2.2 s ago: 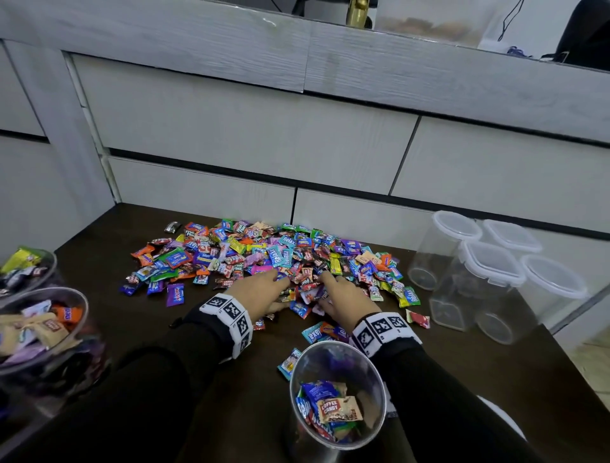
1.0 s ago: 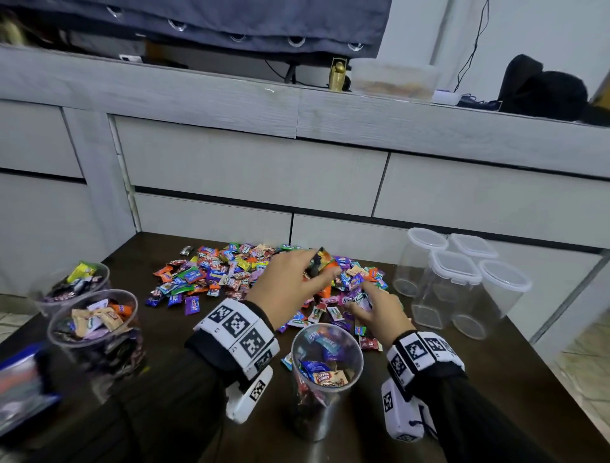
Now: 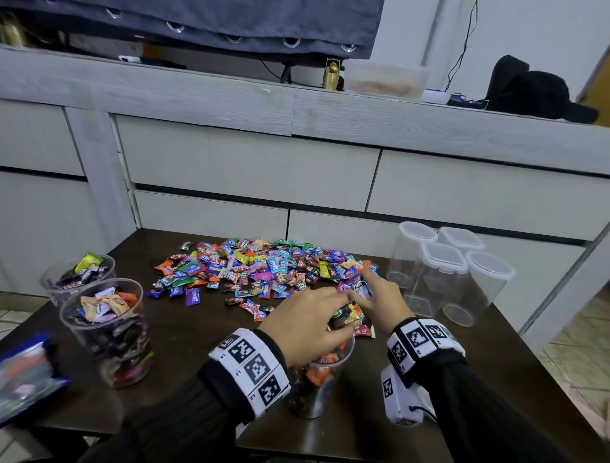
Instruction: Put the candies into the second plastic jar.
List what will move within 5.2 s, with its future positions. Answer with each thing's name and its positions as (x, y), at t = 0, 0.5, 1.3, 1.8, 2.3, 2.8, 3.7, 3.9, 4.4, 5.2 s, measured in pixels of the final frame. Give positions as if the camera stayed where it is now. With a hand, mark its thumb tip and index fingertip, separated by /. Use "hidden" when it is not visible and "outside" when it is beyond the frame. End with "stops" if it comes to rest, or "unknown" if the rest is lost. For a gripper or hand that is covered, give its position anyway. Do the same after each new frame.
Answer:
round clear plastic jar: (316, 377) (316, 377) (316, 377) (316, 377) (316, 377) (316, 377) (311, 367) (311, 369) (311, 365) (314, 356)
handful of wrapped candies: (345, 315) (342, 322) (341, 334) (339, 336) (330, 337) (323, 340) hidden hidden hidden hidden
handful of wrapped candies: (359, 287) (358, 289) (357, 290) (356, 291) (356, 291) (359, 261) (320, 312) (317, 321) (319, 319) (313, 337)
left hand: (357, 318)/(352, 296) (351, 330)/(331, 326) (342, 342)/(342, 320) (337, 342)/(347, 330) (346, 338)/(347, 334) (356, 363)/(347, 294) (347, 360)/(322, 288) (345, 361)/(322, 290) (346, 358)/(324, 283) (329, 372)/(321, 311)
right hand: (344, 288)/(353, 277) (341, 291)/(353, 280) (341, 292)/(352, 284) (341, 295)/(352, 281) (341, 295)/(352, 283) (344, 260)/(351, 259) (309, 322)/(303, 304) (308, 330)/(298, 311) (302, 329)/(300, 295) (312, 331)/(302, 325)

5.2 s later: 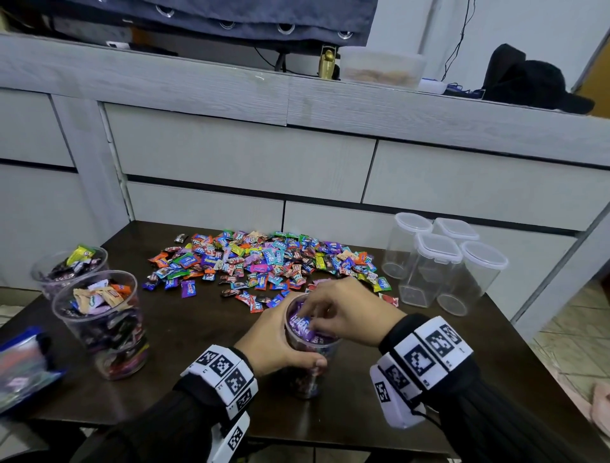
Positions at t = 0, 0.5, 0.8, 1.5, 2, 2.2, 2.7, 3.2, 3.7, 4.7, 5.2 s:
round clear plastic jar: (310, 346) (301, 337) (300, 334) (300, 334) (301, 336) (301, 336) (299, 338) (299, 339) (296, 340) (184, 358) (143, 360)
handful of wrapped candies: (309, 327) (303, 318) (303, 318) (302, 318) (302, 317) (302, 317) hidden hidden hidden hidden hidden
small handful of wrapped candies: hidden (348, 313) (354, 305) (350, 290) (346, 276) (332, 270) (300, 308) (297, 318) (292, 319) hidden hidden
left hand: (325, 361)/(317, 301) (313, 356)/(305, 297) (313, 354)/(305, 296) (311, 352)/(305, 294) (312, 355)/(305, 295) (311, 355)/(304, 296) (312, 354)/(303, 292) (310, 354)/(304, 301) (313, 354)/(299, 272) (213, 357)/(197, 294) (165, 362)/(161, 294)
right hand: (309, 321)/(298, 315) (327, 332)/(360, 297) (313, 329)/(336, 293) (310, 323)/(317, 310) (339, 276)/(341, 269) (323, 273)/(323, 264) (298, 320)/(286, 286) (289, 310)/(289, 309) (293, 322)/(291, 310) (305, 358)/(318, 326) (304, 363)/(316, 325)

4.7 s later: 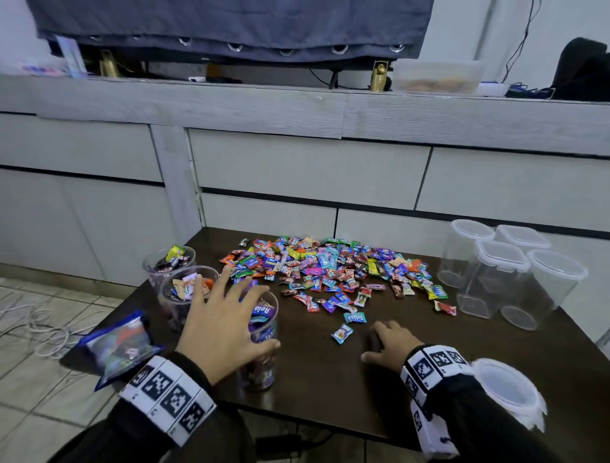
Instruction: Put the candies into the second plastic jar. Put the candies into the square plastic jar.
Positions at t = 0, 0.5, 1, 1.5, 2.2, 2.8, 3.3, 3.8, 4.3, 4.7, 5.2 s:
round clear plastic jar: (255, 344) (222, 343) (215, 335) (214, 332) (210, 325) stops
square clear plastic jar: (488, 282) (488, 282) (488, 282) (488, 282) (484, 284) (459, 282) (377, 323) (363, 342) stops
square clip-on lid: (501, 255) (501, 255) (501, 255) (501, 255) (490, 249) (465, 254) (385, 281) (366, 313) stops
left hand: (282, 343)/(267, 288) (243, 344)/(238, 287) (233, 340)/(235, 284) (234, 323)/(239, 279) (339, 355)/(327, 317) (335, 358)/(323, 322) (335, 361)/(323, 318) (340, 367)/(339, 303) (362, 360)/(367, 300) (362, 356)/(369, 308) (375, 357)/(365, 296)
right hand: (360, 356)/(372, 328) (359, 362)/(370, 328) (359, 363)/(368, 328) (362, 358)/(364, 333) (469, 261)/(495, 234) (450, 267)/(479, 248) (382, 308)/(387, 273) (367, 348)/(364, 304) (356, 271)/(368, 295) (358, 276)/(366, 289) (363, 271)/(391, 297)

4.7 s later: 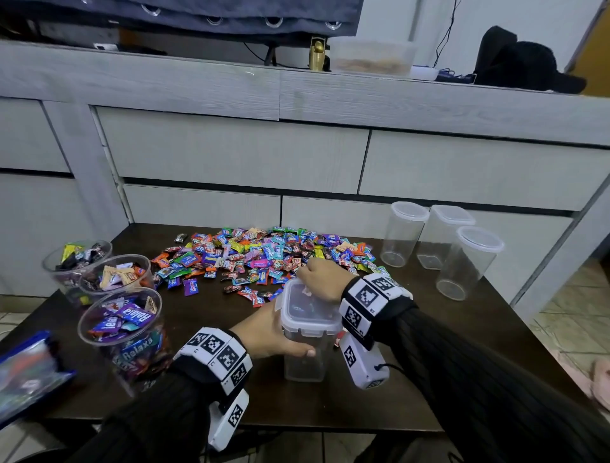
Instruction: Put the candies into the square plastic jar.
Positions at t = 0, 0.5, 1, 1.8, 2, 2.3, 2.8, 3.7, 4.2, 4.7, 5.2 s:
square clear plastic jar: (308, 338) (309, 336) (310, 351) (316, 340) (317, 340) (315, 333) (310, 341) (306, 344) (312, 334) stops
square clip-on lid: (311, 305) (312, 304) (316, 318) (322, 307) (324, 306) (319, 298) (314, 307) (302, 285) (476, 317) (495, 367) (510, 366)
left hand: (308, 350)/(313, 299) (318, 351)/(308, 287) (309, 359)/(324, 318) (333, 354)/(312, 292) (338, 354)/(318, 286) (333, 348)/(307, 288) (327, 353)/(316, 306) (325, 353)/(311, 300) (322, 358)/(304, 305) (277, 310)/(296, 293) (284, 335)/(249, 285)
right hand: (301, 267)/(309, 280) (305, 261)/(334, 286) (301, 270)/(321, 293) (309, 264)/(337, 289) (311, 262)/(342, 281) (313, 276)/(341, 287) (317, 260)/(336, 291) (290, 294)/(300, 264) (458, 317)/(486, 309) (460, 332)/(499, 318) (332, 339)/(350, 282)

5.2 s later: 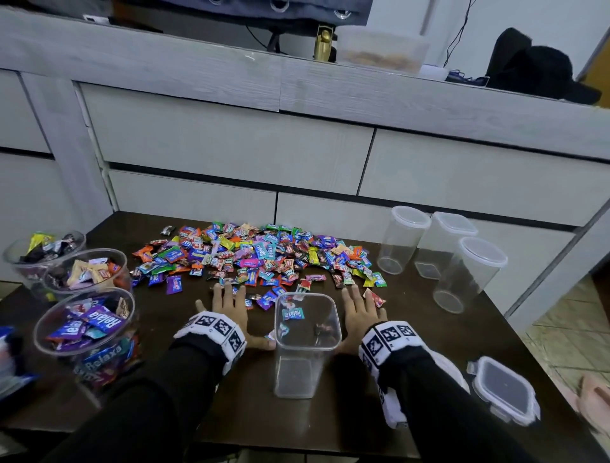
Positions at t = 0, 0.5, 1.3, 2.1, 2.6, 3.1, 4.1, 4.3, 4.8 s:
handful of mixed candies: hidden hidden (275, 274) (276, 273) (273, 249) (310, 254) (321, 302) (321, 310) (296, 378)
handful of mixed candies: hidden hidden (300, 281) (311, 278) (330, 274) (343, 268) (348, 270) (349, 270) (357, 248)
left hand: (270, 342)/(237, 285) (284, 319)/(243, 269) (294, 299)/(289, 269) (284, 284)/(276, 275) (280, 249)/(270, 245) (324, 259)/(317, 271) (331, 308)/(315, 309) (335, 313)/(318, 310) (329, 307)/(312, 268)
right hand: (321, 348)/(344, 288) (320, 295)/(359, 265) (286, 288)/(296, 265) (304, 280)/(306, 271) (325, 270)/(327, 267) (335, 266)/(338, 260) (340, 271)/(343, 267) (342, 270)/(344, 267) (348, 246)/(352, 244)

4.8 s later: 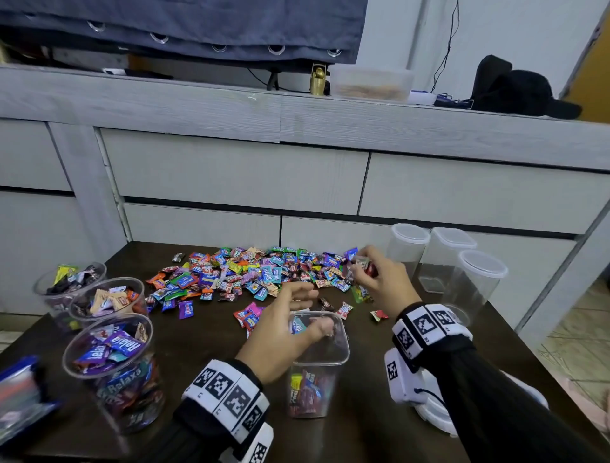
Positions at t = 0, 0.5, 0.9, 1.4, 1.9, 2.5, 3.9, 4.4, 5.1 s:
handful of mixed candies: (360, 266) (309, 295) (305, 327) (298, 339) (305, 377) stops
handful of colorful candies: hidden hidden hidden hidden hidden hidden (270, 297) (276, 300) (263, 273)
handful of colorful candies: hidden hidden hidden hidden hidden hidden (295, 298) (300, 300) (332, 288)
left hand: (334, 323)/(317, 287) (330, 371)/(301, 291) (322, 368)/(301, 281) (326, 368)/(314, 304) (276, 285)/(265, 278) (217, 283)/(167, 279) (284, 319)/(276, 283) (291, 306)/(275, 288) (271, 267)/(264, 276)
right hand: (350, 264)/(354, 263) (301, 305)/(301, 295) (298, 330)/(300, 329) (302, 325)/(292, 320) (335, 284)/(336, 266) (344, 306)/(385, 293) (284, 322)/(291, 285) (302, 303)/(301, 289) (326, 294)/(327, 286)

